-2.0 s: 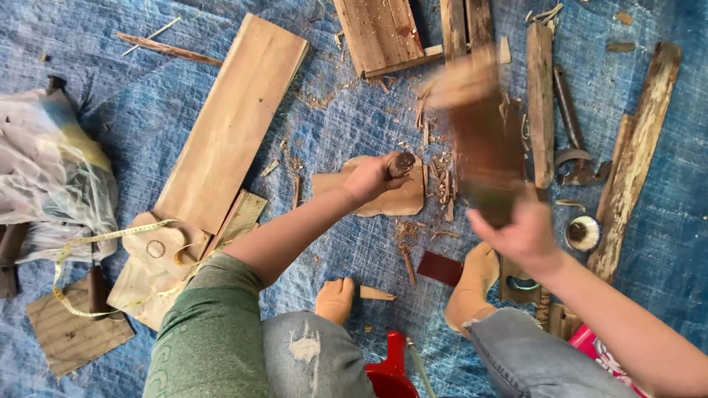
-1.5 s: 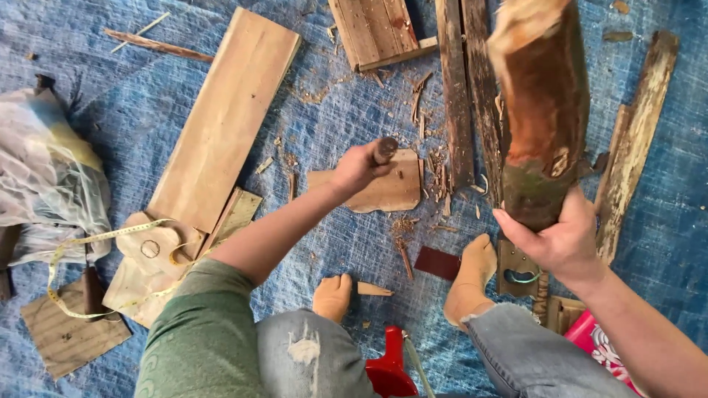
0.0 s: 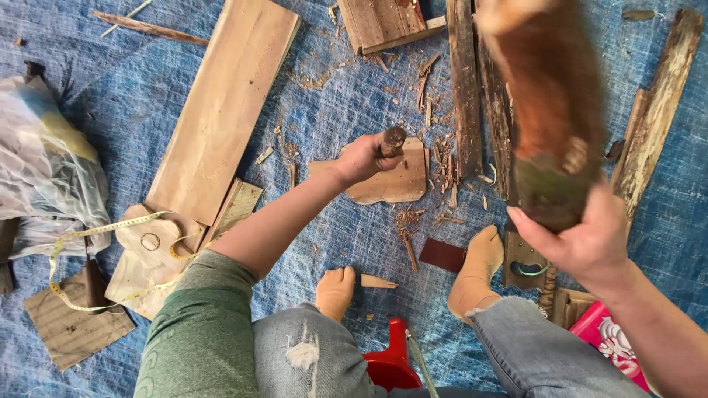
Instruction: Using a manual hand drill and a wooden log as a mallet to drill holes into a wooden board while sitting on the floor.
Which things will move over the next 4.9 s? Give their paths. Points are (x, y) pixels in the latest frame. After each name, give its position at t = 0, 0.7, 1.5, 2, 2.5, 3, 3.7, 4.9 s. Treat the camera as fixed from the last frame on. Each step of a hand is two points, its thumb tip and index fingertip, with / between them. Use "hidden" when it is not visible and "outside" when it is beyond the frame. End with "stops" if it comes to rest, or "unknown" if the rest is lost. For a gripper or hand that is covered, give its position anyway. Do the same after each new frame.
wooden log mallet: (550, 122) (452, 164) (478, 259) (457, 202) (459, 204) stops
wooden-handled chisel-like hand drill: (392, 143) (395, 156) (381, 144) (356, 134) (355, 120) (366, 126) (373, 127) (378, 125)
paddle-shaped wooden board: (378, 179) (378, 179) (378, 179) (370, 156) stops
left hand: (391, 160)/(384, 158) (397, 172)/(391, 174) (397, 162)/(387, 165) (376, 142)/(370, 137) (379, 134)/(375, 121) (381, 142)/(381, 131) (385, 145)/(385, 134) (389, 142)/(379, 135)
right hand: (515, 212)/(558, 175) (469, 216)/(486, 185) (471, 275)/(477, 274) (448, 222)/(457, 213) (454, 225)/(461, 219) (455, 227)/(463, 220) (454, 226)/(472, 211) (455, 226)/(468, 213)

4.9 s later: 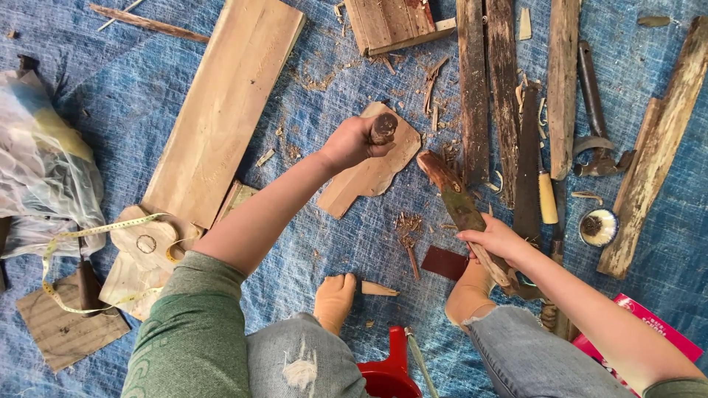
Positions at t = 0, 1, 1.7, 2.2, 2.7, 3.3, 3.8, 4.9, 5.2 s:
wooden log mallet: (465, 214) (465, 214) (464, 213) (463, 213) (463, 213) (463, 212) (488, 173) (519, 116) (529, 110)
wooden-handled chisel-like hand drill: (383, 129) (384, 130) (382, 129) (380, 128) (380, 128) (380, 129) (386, 132) (385, 132) (368, 126)
right hand: (459, 235)/(472, 221) (458, 238)/(469, 224) (458, 238)/(468, 225) (457, 238)/(479, 219) (458, 237)/(476, 219) (457, 237)/(476, 218) (478, 209)/(497, 190) (509, 208)/(545, 170) (495, 206)/(520, 191)

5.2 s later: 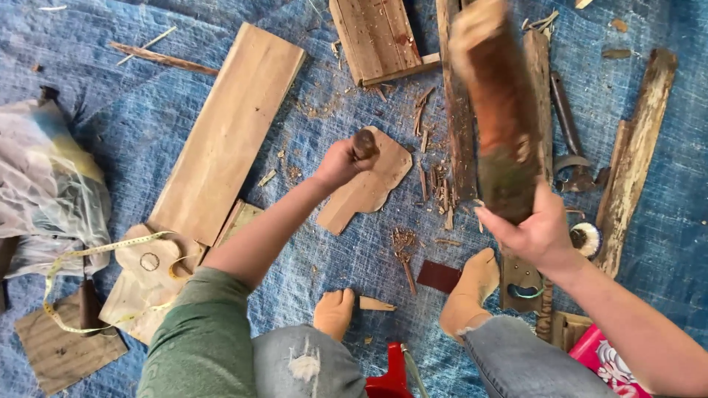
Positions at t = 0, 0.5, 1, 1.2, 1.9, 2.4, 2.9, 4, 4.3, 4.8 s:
wooden log mallet: (503, 127) (495, 164) (494, 166) (494, 166) (490, 170) (491, 170) (488, 138) (485, 77) (447, 101) (477, 147)
wooden-handled chisel-like hand drill: (364, 146) (356, 132) (358, 128) (359, 127) (358, 128) (356, 128) (375, 134) (373, 134) (379, 135) (367, 135)
left hand: (380, 165)/(367, 163) (377, 135)/(368, 136) (380, 130)/(367, 131) (381, 130)/(368, 132) (381, 128)/(369, 131) (381, 128)/(368, 131) (396, 139)/(389, 137) (388, 140)/(379, 144) (394, 144)/(384, 139) (381, 143)/(373, 145)
right hand: (480, 213)/(501, 198) (479, 223)/(490, 214) (478, 219)/(489, 209) (478, 220)/(489, 209) (477, 218)/(488, 211) (477, 220)/(488, 211) (484, 208)/(504, 185) (458, 155)/(501, 121) (449, 172)/(488, 143) (469, 200)/(492, 180)

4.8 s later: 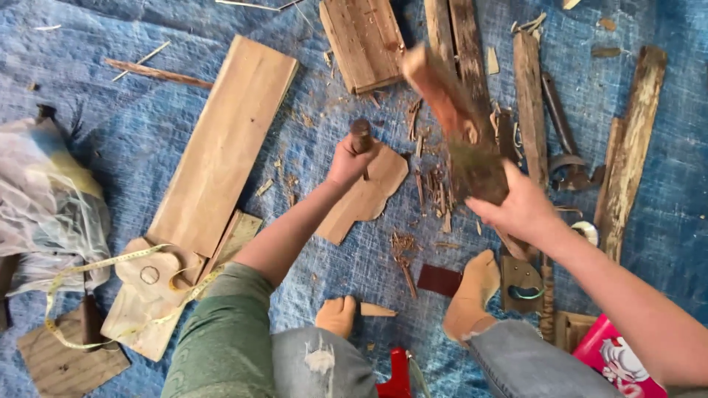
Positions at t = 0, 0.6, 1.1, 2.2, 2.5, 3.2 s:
wooden log mallet: (470, 149) (453, 229) (449, 212) (426, 206) (452, 198) (453, 199)
wooden-handled chisel-like hand drill: (362, 140) (321, 195) (329, 151) (335, 120) (346, 134) (351, 136)
left hand: (377, 148)/(369, 151) (332, 178)/(326, 181) (343, 136)/(338, 141) (360, 110)/(345, 118) (367, 119)/(357, 131) (371, 124)/(362, 133)
right hand: (464, 202)/(487, 182) (447, 247)/(454, 245) (449, 237)/(455, 229) (430, 231)/(441, 204) (448, 222)/(463, 210) (451, 223)/(471, 201)

